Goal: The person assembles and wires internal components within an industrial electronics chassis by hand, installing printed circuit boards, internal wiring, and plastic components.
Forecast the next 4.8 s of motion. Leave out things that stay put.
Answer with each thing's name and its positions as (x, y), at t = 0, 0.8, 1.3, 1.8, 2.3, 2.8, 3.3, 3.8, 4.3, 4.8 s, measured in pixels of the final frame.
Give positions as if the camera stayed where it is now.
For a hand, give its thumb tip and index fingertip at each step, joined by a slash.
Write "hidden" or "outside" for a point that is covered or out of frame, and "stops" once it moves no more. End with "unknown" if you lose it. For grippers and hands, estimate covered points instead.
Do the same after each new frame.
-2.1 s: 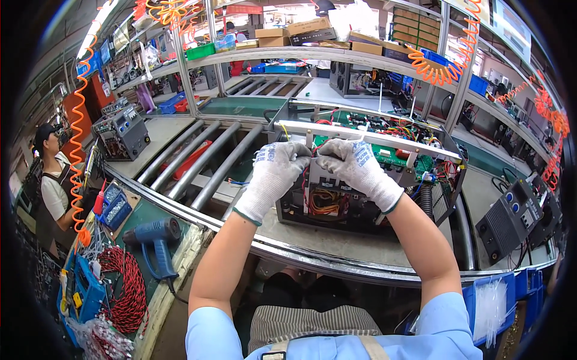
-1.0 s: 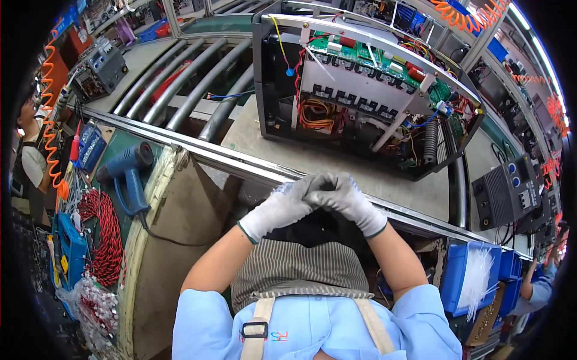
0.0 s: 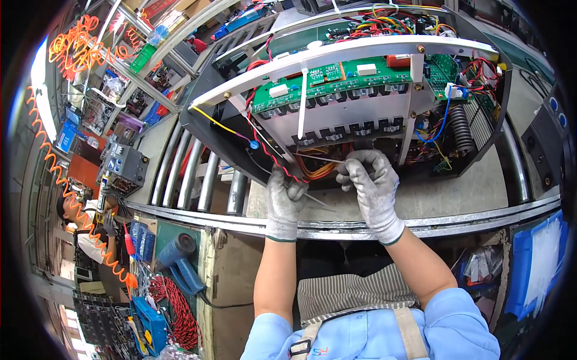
white zip tie: (319, 158) (299, 171) hidden hidden hidden (293, 175) (294, 171) (289, 184) (290, 181) (292, 178)
white zip tie: (259, 164) (277, 162) (294, 154) (287, 153) (287, 155) (294, 158) (293, 156) (294, 146) (337, 155) (330, 208)
white zip tie: (316, 200) hidden hidden hidden hidden hidden hidden hidden hidden (267, 241)
left hand: (278, 164)/(282, 166) (302, 172)/(301, 165) (296, 171)/(297, 166) (293, 168)/(292, 164) (291, 167)/(291, 165) (295, 168)/(295, 165) (295, 167)/(294, 165) (299, 156)/(290, 155) (318, 164)/(314, 148) (315, 214)/(313, 207)
right hand: (351, 159)/(351, 156) (308, 163)/(310, 162) (304, 167)/(310, 164) (308, 163)/(309, 160) (305, 170)/(308, 161) (304, 170)/(306, 161) (305, 166)/(308, 159) (311, 185)/(304, 181) (349, 190)/(349, 187) (341, 200)/(336, 187)

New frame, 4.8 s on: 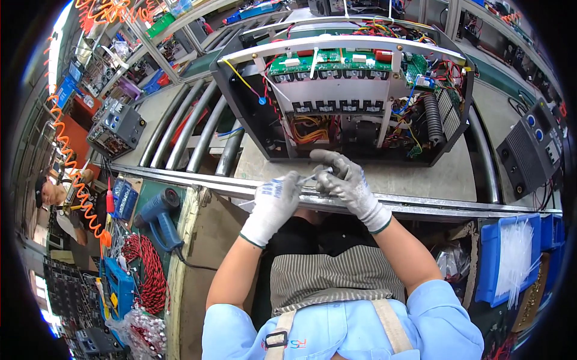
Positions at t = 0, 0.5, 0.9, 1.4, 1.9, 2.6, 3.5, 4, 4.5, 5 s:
white zip tie: (311, 177) (320, 178) hidden hidden hidden hidden hidden hidden (323, 124) (324, 131)
white zip tie: (248, 202) (277, 196) (299, 191) (315, 173) hidden hidden hidden hidden hidden hidden
left hand: (297, 183)/(295, 177) (310, 187)/(309, 180) (304, 156)/(305, 164) (310, 143)/(317, 146) (308, 152)/(308, 147) (304, 140)/(301, 138) (300, 150)/(296, 151) (309, 137)/(306, 129) (318, 140)/(313, 135) (336, 136)/(328, 124)
right hand: (323, 169)/(319, 159) (326, 171)/(324, 162) (318, 147)/(322, 123) (333, 128)/(333, 121) (325, 134)/(321, 126) (323, 139)/(320, 127) (324, 118)/(324, 116) (320, 133)/(325, 132) (329, 134)/(327, 126) (349, 133)/(346, 125)

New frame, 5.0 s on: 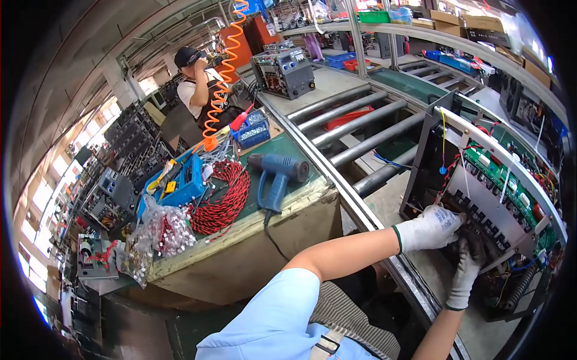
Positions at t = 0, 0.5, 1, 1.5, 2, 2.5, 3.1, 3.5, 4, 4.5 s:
white zip tie: (459, 232) (454, 237) (450, 242) stops
left hand: (454, 237)/(456, 221) (451, 229)/(459, 220) (420, 281)/(449, 250) (394, 300)/(405, 285) (395, 285)/(396, 277) (425, 232)/(424, 228) (427, 235)/(426, 229) (429, 234)/(428, 228) (429, 236)/(427, 228) (432, 241)/(433, 237)
right hand: (463, 241)/(466, 233) (472, 242)/(471, 235) (435, 281)/(440, 270) (418, 308)/(423, 301) (423, 301)/(427, 293) (442, 258)/(446, 260) (447, 251)/(451, 244) (446, 254)/(451, 244) (443, 248)/(450, 241) (443, 250)/(450, 242)

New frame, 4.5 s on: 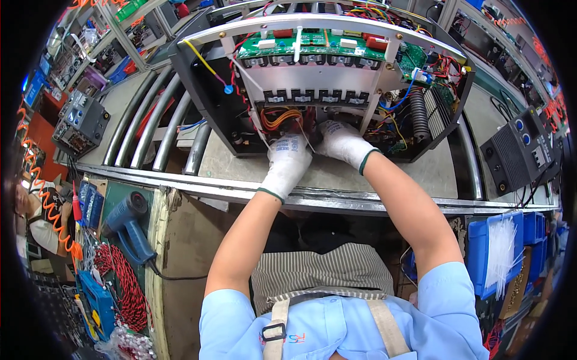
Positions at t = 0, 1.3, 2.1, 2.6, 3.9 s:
left hand: (302, 148)/(301, 144) (312, 146)/(304, 141) (336, 134)/(335, 132) (338, 129)/(338, 126) (327, 139)/(326, 136)
right hand: (320, 147)/(321, 135) (334, 144)/(330, 130) (352, 134)/(353, 121) (353, 124)/(354, 112) (349, 132)/(340, 121)

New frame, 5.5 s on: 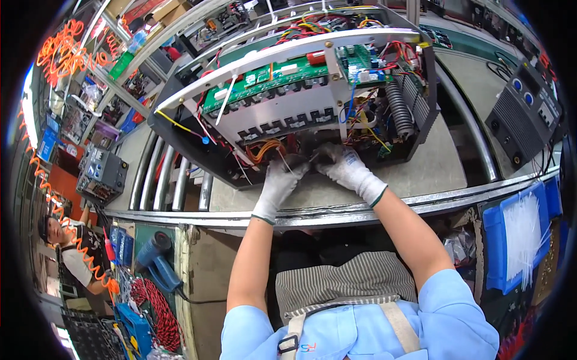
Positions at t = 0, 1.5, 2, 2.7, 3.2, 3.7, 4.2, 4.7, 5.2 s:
white zip tie: (313, 158) (311, 166) (312, 167) (293, 185) (310, 182) stops
bunch of white zip ties: hidden hidden hidden hidden hidden hidden (508, 197) (546, 188) (410, 225)
left hand: (305, 168)/(305, 163) (307, 173)/(306, 172) (311, 170)/(309, 169) (292, 177)/(283, 159) (296, 173)/(295, 168) (273, 174)/(271, 167) (279, 175)/(272, 164) (297, 178)/(289, 166) (398, 232)/(396, 182)
right hand: (317, 167)/(316, 157) (320, 167)/(320, 157) (319, 168)/(317, 161) (303, 199)/(297, 185) (319, 183)/(319, 172) (538, 224)/(539, 219) (502, 197)/(513, 198) (553, 190)/(549, 184) (432, 193)/(425, 180)

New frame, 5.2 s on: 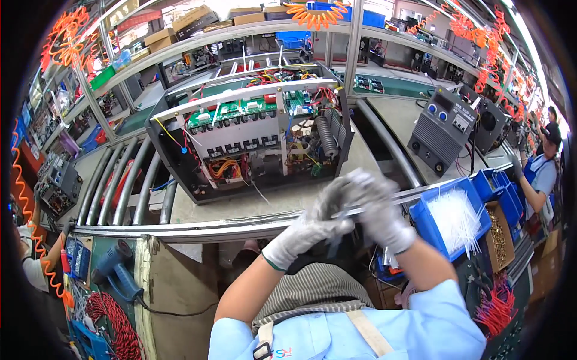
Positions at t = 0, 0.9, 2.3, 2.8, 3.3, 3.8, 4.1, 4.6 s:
bunch of white zip ties: (344, 214) (219, 181) (274, 90) (275, 97) (276, 105) (278, 114) (266, 113) (270, 115)
white zip tie: hidden (309, 178) (278, 115) (280, 118) (281, 121) (283, 123) (286, 115) (285, 113)
left hand: (335, 217)/(329, 186) (247, 198)/(244, 186) (268, 108)/(264, 92) (276, 113)/(266, 104) (282, 105)/(269, 100) (282, 117)/(282, 106) (276, 120)/(278, 117) (277, 121)/(275, 118)
right hand: (357, 186)/(350, 179) (323, 176)/(313, 175) (288, 123)/(292, 122) (289, 123)/(288, 116) (279, 122)/(272, 112) (290, 126)/(283, 117) (293, 116)/(291, 108) (291, 114)/(290, 109)

